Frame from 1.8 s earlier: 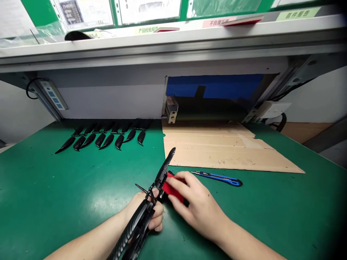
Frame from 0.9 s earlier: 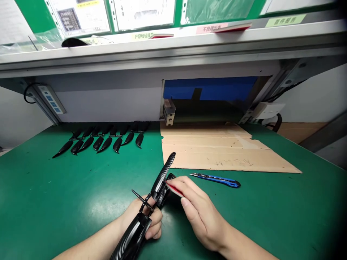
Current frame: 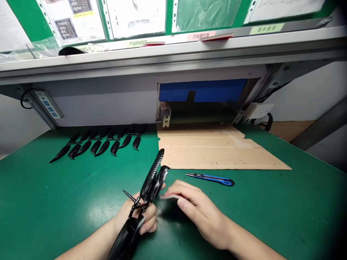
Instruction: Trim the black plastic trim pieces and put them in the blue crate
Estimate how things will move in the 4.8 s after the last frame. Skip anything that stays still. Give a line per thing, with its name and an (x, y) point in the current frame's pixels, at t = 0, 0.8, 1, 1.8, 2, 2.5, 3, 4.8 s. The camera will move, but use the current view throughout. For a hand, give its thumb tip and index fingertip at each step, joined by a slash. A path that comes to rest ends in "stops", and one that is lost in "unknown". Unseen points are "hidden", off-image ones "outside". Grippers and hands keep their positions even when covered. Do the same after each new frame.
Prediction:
red rectangular card: (171, 196) (165, 214) stops
black plastic runner: (137, 204) (153, 232) (152, 243) (146, 177) (155, 185) (153, 194) (139, 185) (137, 194)
pair of curved black trim pieces: (126, 240) hidden hidden (143, 218) (167, 224) (156, 236) (113, 211) (158, 206)
pair of curved black trim pieces: (155, 177) (170, 230) (171, 222) (168, 202) (175, 191) (180, 200) (164, 184) (160, 182)
left hand: (148, 193)/(163, 190) (167, 237)/(162, 227) (165, 222)/(150, 240) (138, 179)/(135, 192) (151, 193)/(148, 204) (151, 196)/(145, 206) (128, 172)/(130, 185) (146, 184)/(150, 191)
right hand: (178, 198)/(165, 201) (174, 237)/(172, 221) (168, 222)/(170, 219) (178, 177)/(182, 171) (167, 197)/(168, 178) (176, 211)/(175, 201) (164, 196)/(168, 172) (157, 210)/(154, 200)

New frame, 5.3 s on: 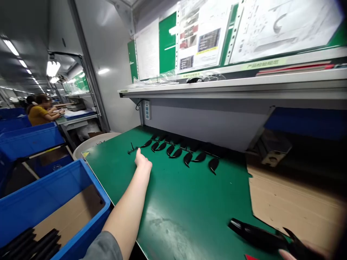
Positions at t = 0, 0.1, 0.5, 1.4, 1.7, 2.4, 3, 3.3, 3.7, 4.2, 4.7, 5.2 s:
black plastic runner: (133, 149) (123, 140) hidden hidden hidden hidden hidden hidden hidden hidden hidden hidden
pair of curved black trim pieces: (267, 256) (268, 253) (271, 244) (235, 250) outside outside outside outside (250, 259) (249, 255) outside (254, 259)
left hand: (145, 141)/(148, 143) (153, 142)/(154, 142) outside/(284, 243) (244, 229)/(256, 250) outside outside (264, 258)/outside (266, 256)/outside (262, 249)/outside (261, 247)/outside (264, 255)/outside (264, 253)/outside

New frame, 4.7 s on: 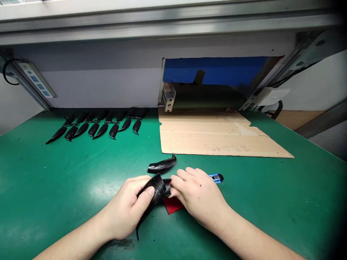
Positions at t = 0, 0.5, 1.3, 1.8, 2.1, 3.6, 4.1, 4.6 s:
blue utility knife: (203, 180) (211, 173) (201, 186) outside outside hidden hidden (249, 179)
pair of curved black trim pieces: (151, 196) (151, 194) (153, 195) (175, 245) outside hidden hidden hidden
pair of curved black trim pieces: (162, 166) (162, 166) (162, 166) (162, 166) (162, 166) hidden hidden (162, 156)
left hand: (156, 185)/(158, 200) (155, 184)/(151, 198) (156, 196)/(155, 199) (194, 253)/(181, 216) outside/(229, 241) unknown
right hand: (169, 182)/(179, 190) (184, 174)/(181, 169) (166, 212)/(167, 180) (187, 259)/(186, 236) outside unknown

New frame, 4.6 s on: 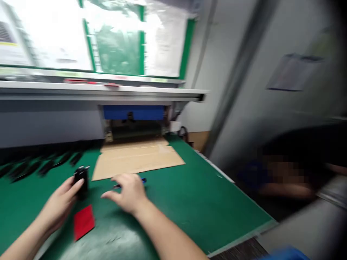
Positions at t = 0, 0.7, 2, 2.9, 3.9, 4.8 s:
blue utility knife: (132, 183) (82, 208) (78, 190) (52, 198) (62, 197) (76, 192)
pair of curved black trim pieces: (81, 182) (72, 189) (57, 204) (51, 208) (52, 199) (41, 211)
left hand: (86, 176)/(89, 172) (53, 186)/(63, 185) (29, 208)/(44, 191) (16, 211)/(35, 195) (27, 197)/(38, 184) (6, 216)/(20, 199)
right hand: (99, 196)/(109, 184) (58, 212)/(66, 205) (44, 202)/(69, 204) (28, 208)/(54, 209) (39, 207)/(57, 200) (27, 222)/(67, 209)

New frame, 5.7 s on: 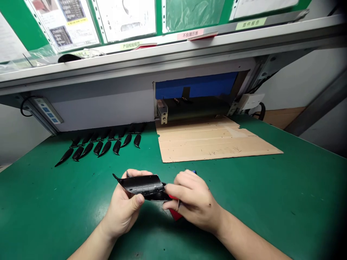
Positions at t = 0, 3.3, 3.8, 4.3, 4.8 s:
red rectangular card: (175, 209) (175, 209) (175, 209) (175, 209) (173, 202)
blue utility knife: (186, 191) (150, 216) (201, 158) (211, 171) (211, 166)
black runner with trim pieces: (138, 135) (138, 135) (138, 135) (139, 144) (139, 156)
right hand: (165, 204)/(165, 194) (120, 236)/(129, 235) (193, 166)/(194, 165) (198, 173)/(194, 168) (168, 215)/(169, 191)

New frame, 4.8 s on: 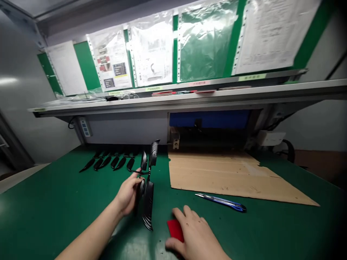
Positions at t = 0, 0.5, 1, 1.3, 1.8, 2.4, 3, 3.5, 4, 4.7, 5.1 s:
red rectangular card: (175, 231) (164, 195) (160, 203) (163, 195) (163, 198) (162, 191) (168, 199) (163, 204) stops
black runner with trim pieces: (148, 177) (150, 199) (152, 212) (152, 206) (150, 208) (147, 211) (140, 210) (162, 247) outside (159, 200) (151, 208)
left hand: (142, 179)/(142, 168) (146, 199)/(152, 201) (150, 204)/(151, 211) (150, 205)/(150, 214) (149, 205)/(156, 207) (149, 205)/(154, 210) (144, 197)/(153, 194) (160, 241)/(154, 245) outside (151, 205)/(149, 212) (146, 198)/(143, 206)
right hand: (169, 244)/(172, 219) (164, 199)/(160, 188) (164, 207)/(157, 196) (164, 208)/(157, 197) (165, 208)/(158, 197) (171, 200)/(162, 194) (179, 198)/(174, 195) (170, 249)/(168, 240) outside (167, 208)/(167, 194) (167, 226)/(168, 219)

